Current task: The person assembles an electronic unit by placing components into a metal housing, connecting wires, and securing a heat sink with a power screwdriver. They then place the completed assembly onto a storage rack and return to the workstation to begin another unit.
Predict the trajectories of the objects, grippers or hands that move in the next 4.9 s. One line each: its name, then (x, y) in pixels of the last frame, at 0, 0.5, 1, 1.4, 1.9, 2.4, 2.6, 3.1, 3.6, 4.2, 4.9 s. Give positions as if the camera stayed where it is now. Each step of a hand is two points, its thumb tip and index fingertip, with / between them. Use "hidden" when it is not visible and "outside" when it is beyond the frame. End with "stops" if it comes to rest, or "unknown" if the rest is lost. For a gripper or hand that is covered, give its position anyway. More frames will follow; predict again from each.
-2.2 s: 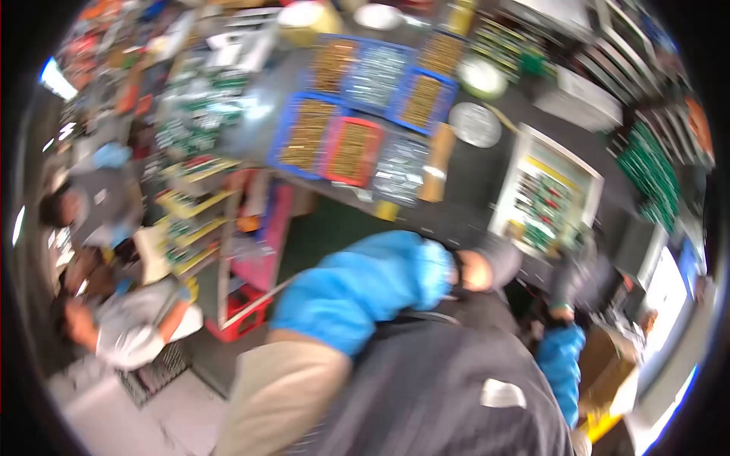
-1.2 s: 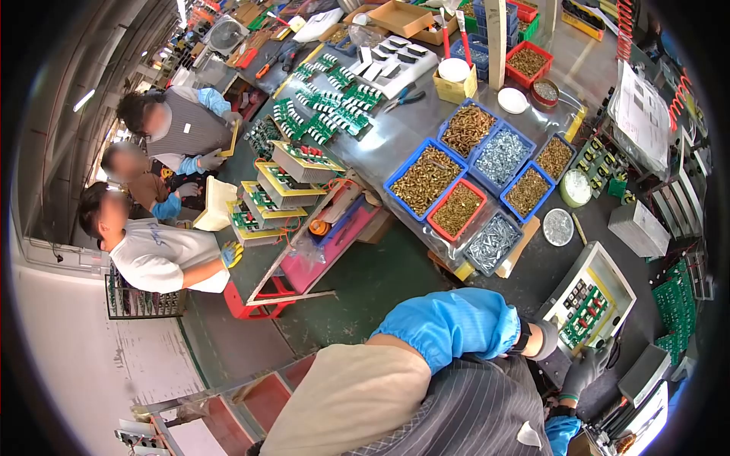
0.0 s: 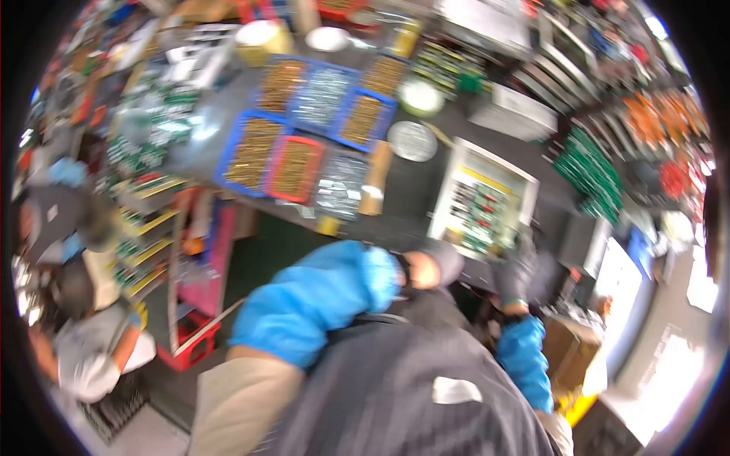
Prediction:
left hand: (446, 269)/(441, 270) (439, 265)/(440, 254) (437, 265)/(439, 254) (465, 259)/(462, 263) (453, 256)/(457, 260) (442, 255)/(451, 257) (434, 251)/(445, 251) (433, 235)/(431, 229) stops
right hand: (506, 253)/(514, 234) (495, 262)/(502, 257) (495, 263)/(502, 254) (475, 269)/(481, 255) (465, 264)/(469, 257) (459, 259)/(460, 252) (456, 249)/(456, 241) (448, 241)/(446, 234) (449, 240)/(449, 238) (444, 238)/(448, 230) (444, 244)/(452, 235)

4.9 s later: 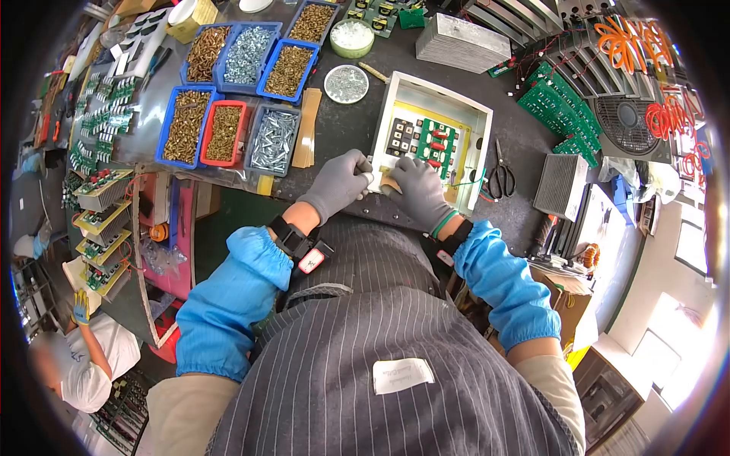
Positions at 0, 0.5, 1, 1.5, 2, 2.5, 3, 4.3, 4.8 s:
red pneumatic screwdriver: hidden hidden hidden hidden (516, 212) (505, 211) (505, 211) (433, 182) (432, 178)
left hand: (372, 176)/(368, 174) (378, 159)/(368, 152) stops
right hand: (386, 186)/(395, 176) (401, 183)/(405, 175) unknown

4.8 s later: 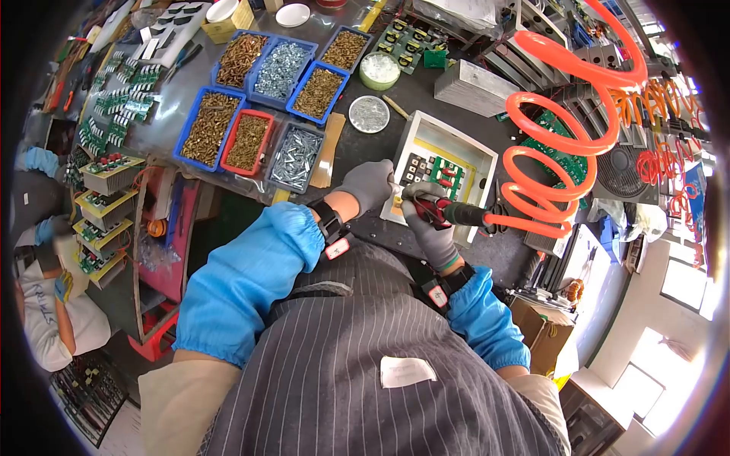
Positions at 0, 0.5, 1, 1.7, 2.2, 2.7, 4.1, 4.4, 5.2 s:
metal housing with circuit board and heat sink: (440, 173) (440, 174) (436, 181) (433, 184) (426, 184) (422, 181) (412, 214) stops
red pneumatic screwdriver: (440, 211) (442, 206) (637, 110) (637, 30) hidden hidden hidden hidden hidden
left hand: (391, 186)/(386, 180) (392, 188)/(386, 182) (393, 187)/(383, 182) (392, 187)/(383, 182) (395, 189)/(385, 186) (397, 188)/(384, 177) (387, 246)/(388, 222) stops
right hand: (403, 207)/(410, 191) (408, 202)/(412, 190) (561, 83)/(572, 70) (617, 39)/(629, 45) (484, 222)/(490, 203) (481, 223)/(480, 205) (482, 275)/(488, 246) (485, 276)/(491, 247) (486, 277)/(494, 248)

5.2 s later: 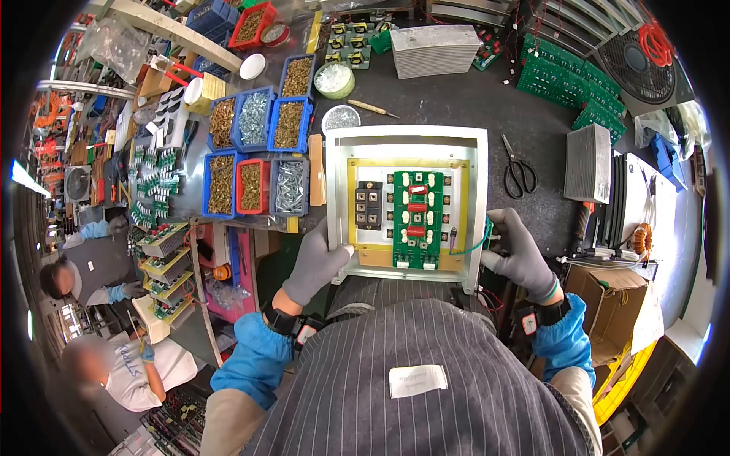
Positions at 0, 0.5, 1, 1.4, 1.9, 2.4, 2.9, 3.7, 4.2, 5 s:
metal housing with circuit board and heat sink: (406, 205) (406, 197) (405, 169) (401, 174) (406, 173) (403, 177) stops
left hand: (346, 248)/(351, 224) (349, 235)/(356, 220) (365, 179)/(354, 167) (393, 167)/(400, 158) (372, 150)/(371, 138) (356, 151)/(368, 144) (355, 160)/(366, 152) (301, 146)/(301, 138) (294, 120)/(302, 114) (391, 218)/(387, 198)
right hand: (478, 257)/(484, 218) (480, 237)/(482, 198) (443, 197)/(445, 157) (463, 160)/(461, 128) (465, 161)/(462, 147) (407, 169)/(409, 154) (375, 173)/(375, 160) (336, 172)/(345, 139) (380, 160)/(385, 137) (370, 172)/(352, 155)

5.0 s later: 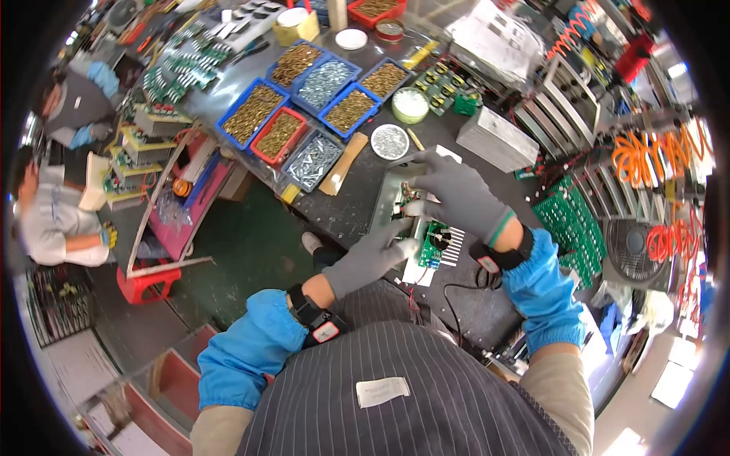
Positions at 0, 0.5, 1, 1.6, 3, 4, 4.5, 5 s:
metal housing with circuit board and heat sink: (417, 222) (411, 217) (184, 354) outside hidden hidden hidden hidden
left hand: (410, 248)/(409, 229) (407, 262)/(416, 235) (191, 406)/(189, 379) outside outside outside outside outside
right hand: (420, 203)/(414, 181) (463, 233)/(448, 225) (243, 446)/(173, 363) outside/(140, 454) unknown

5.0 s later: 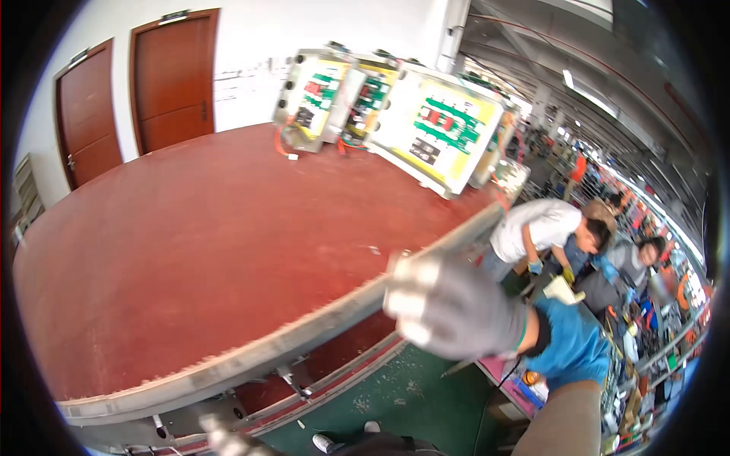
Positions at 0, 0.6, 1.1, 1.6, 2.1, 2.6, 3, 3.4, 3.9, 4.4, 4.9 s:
left hand: outside/(271, 439) (537, 450)/(543, 444) unknown
right hand: (406, 321)/(395, 303) outside unknown

